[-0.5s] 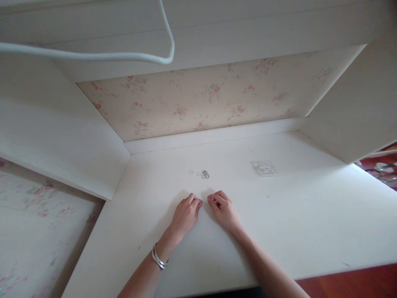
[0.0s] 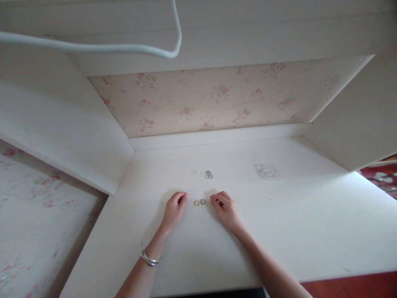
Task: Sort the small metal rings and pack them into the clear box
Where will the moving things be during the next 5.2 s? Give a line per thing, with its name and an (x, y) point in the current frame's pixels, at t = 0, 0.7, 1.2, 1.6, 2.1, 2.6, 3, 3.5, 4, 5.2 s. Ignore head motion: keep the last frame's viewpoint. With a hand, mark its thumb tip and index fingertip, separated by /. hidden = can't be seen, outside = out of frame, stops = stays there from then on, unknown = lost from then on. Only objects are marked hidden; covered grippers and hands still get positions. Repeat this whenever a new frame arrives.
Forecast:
blue-green metal ring: hidden (211, 175) (213, 179) (212, 195) (208, 201) (209, 201) (209, 201) (209, 201) hidden hidden
blue-green metal ring: hidden hidden hidden (213, 181) (213, 181) (213, 181) (214, 181) (213, 186) (209, 201) (209, 201)
left hand: (187, 196)/(189, 196) (185, 196)/(189, 197) (186, 196)/(189, 197) (186, 197)/(190, 197) (187, 197)/(190, 198) (198, 194)/(201, 197) (215, 184)/(216, 182) (212, 188)/(213, 191) (210, 200)/(211, 202) (181, 194)/(182, 194)
right hand: (213, 199)/(210, 200) (211, 178)/(209, 177) (214, 181)/(213, 182) (213, 197)/(210, 197) (211, 203)/(207, 204) (220, 199)/(217, 201) (223, 197)/(219, 198) (222, 197)/(218, 199) (221, 197)/(218, 198) (214, 186)/(211, 185)

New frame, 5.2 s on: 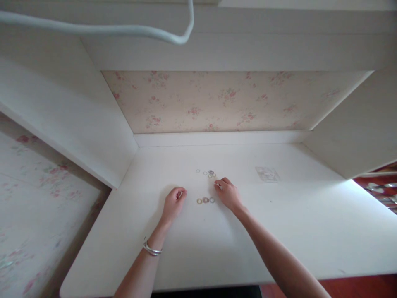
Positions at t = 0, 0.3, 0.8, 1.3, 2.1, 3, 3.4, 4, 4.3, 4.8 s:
gold metal ring: (210, 175) (209, 176) (210, 178) (199, 200) (199, 201) (199, 201) (199, 201) hidden hidden hidden
gold metal ring: hidden hidden hidden (214, 175) (214, 175) (214, 177) (202, 190) (200, 200) stops
left hand: (185, 191)/(185, 192) (185, 192)/(186, 192) (186, 192)/(187, 193) (186, 193)/(188, 193) (194, 190)/(195, 191) (213, 179)/(214, 181) (202, 190)/(204, 191) (199, 203)/(201, 204) (195, 201)/(197, 200) (189, 195)/(189, 196)
right hand: (217, 185)/(214, 184) (211, 179)/(209, 180) (210, 179)/(209, 181) (202, 200)/(200, 202) (229, 200)/(226, 201) (231, 199)/(227, 200) (230, 200)/(226, 201) (229, 201)/(226, 202) (228, 201)/(225, 202) (220, 186)/(216, 186)

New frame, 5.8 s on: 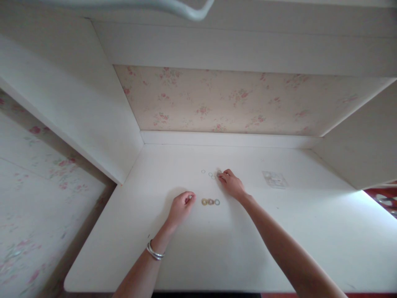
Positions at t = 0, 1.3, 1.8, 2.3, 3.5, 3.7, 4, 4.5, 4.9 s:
blue-grey metal ring: (218, 175) (223, 196) (218, 201) (219, 202) (217, 202) (217, 202) (217, 202) hidden hidden
blue-grey metal ring: hidden hidden hidden hidden (218, 181) (218, 182) (221, 194) (219, 202) (218, 202)
left hand: (195, 196)/(196, 197) (196, 198)/(197, 199) (196, 198)/(197, 199) (196, 198)/(197, 199) (197, 198)/(197, 200) (197, 198)/(198, 200) (197, 199)/(198, 200) (197, 198)/(197, 199) (215, 181)/(215, 183)
right hand: (221, 178)/(219, 178) (226, 196)/(223, 196) (223, 205)/(218, 204) (224, 204)/(220, 202) (219, 181)/(217, 184) (220, 183)/(218, 186) (223, 197)/(220, 198) (227, 203)/(223, 205) (243, 206)/(238, 207)

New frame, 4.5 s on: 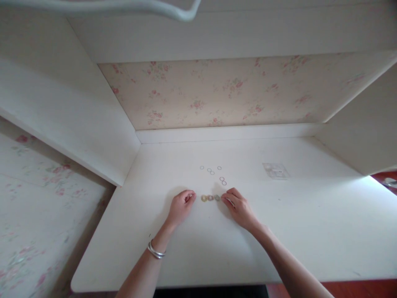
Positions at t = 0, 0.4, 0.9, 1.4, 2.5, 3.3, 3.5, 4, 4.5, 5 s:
dark metal ring: (219, 168) (219, 168) (219, 168) (220, 191) (217, 197) hidden hidden hidden hidden hidden
dark metal ring: (224, 183) (224, 183) (224, 183) (224, 183) (224, 184) (218, 198) (218, 197) (218, 200) (218, 199) (217, 197)
left hand: (195, 195)/(196, 196) (212, 177)/(213, 178) (218, 169)/(218, 171) (219, 190)/(219, 193) (192, 195)/(193, 195) (194, 197)/(195, 199) (194, 197)/(195, 198) (209, 184)/(211, 185) (204, 188)/(206, 190) (200, 193)/(202, 194)
right hand: (225, 198)/(221, 200) (242, 201)/(237, 201) (241, 200)/(237, 201) (239, 201)/(235, 201) (227, 188)/(223, 185) (222, 200)/(217, 200) (223, 200)/(218, 200) (227, 209)/(221, 207) (220, 204)/(217, 205) (219, 202)/(217, 204)

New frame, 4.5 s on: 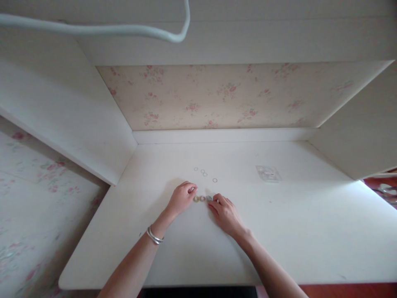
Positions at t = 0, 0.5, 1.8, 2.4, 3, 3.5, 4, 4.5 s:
dark metal ring: (215, 180) (215, 180) (215, 180) (214, 182) (210, 197) stops
left hand: (196, 189)/(198, 190) (192, 193)/(194, 195) (204, 186)/(206, 187) (213, 185)/(214, 187) (211, 198)/(212, 201) (191, 189)/(191, 189) (178, 191)/(179, 191) (177, 191)/(178, 191)
right hand: (211, 205)/(208, 206) (210, 203)/(208, 205) (230, 200)/(226, 199) (231, 201)/(227, 199) (231, 201)/(226, 200) (229, 201)/(225, 200) (209, 180)/(206, 176) (213, 179)/(211, 182)

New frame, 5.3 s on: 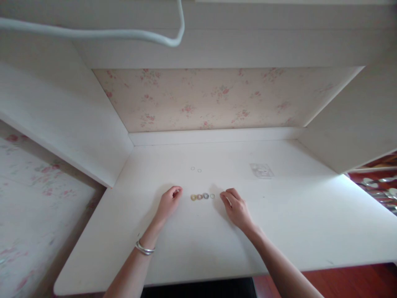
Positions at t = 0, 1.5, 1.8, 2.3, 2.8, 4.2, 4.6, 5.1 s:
silver metal ring: (199, 170) (214, 195) (213, 197) (213, 197) (213, 197) hidden hidden hidden
silver metal ring: (192, 168) (192, 168) (192, 168) (192, 168) (194, 171) (212, 196) stops
left hand: (182, 190)/(183, 190) (215, 194)/(216, 198) (209, 185)/(210, 187) (180, 190)/(181, 190) (179, 191)/(181, 192) (183, 193)/(184, 194) stops
right hand: (224, 198)/(219, 197) (233, 199)/(229, 198) (234, 199)/(229, 198) (207, 183)/(205, 181) (194, 173)/(195, 176) (215, 199)/(213, 200) (216, 198)/(213, 199) (254, 170)/(264, 164)

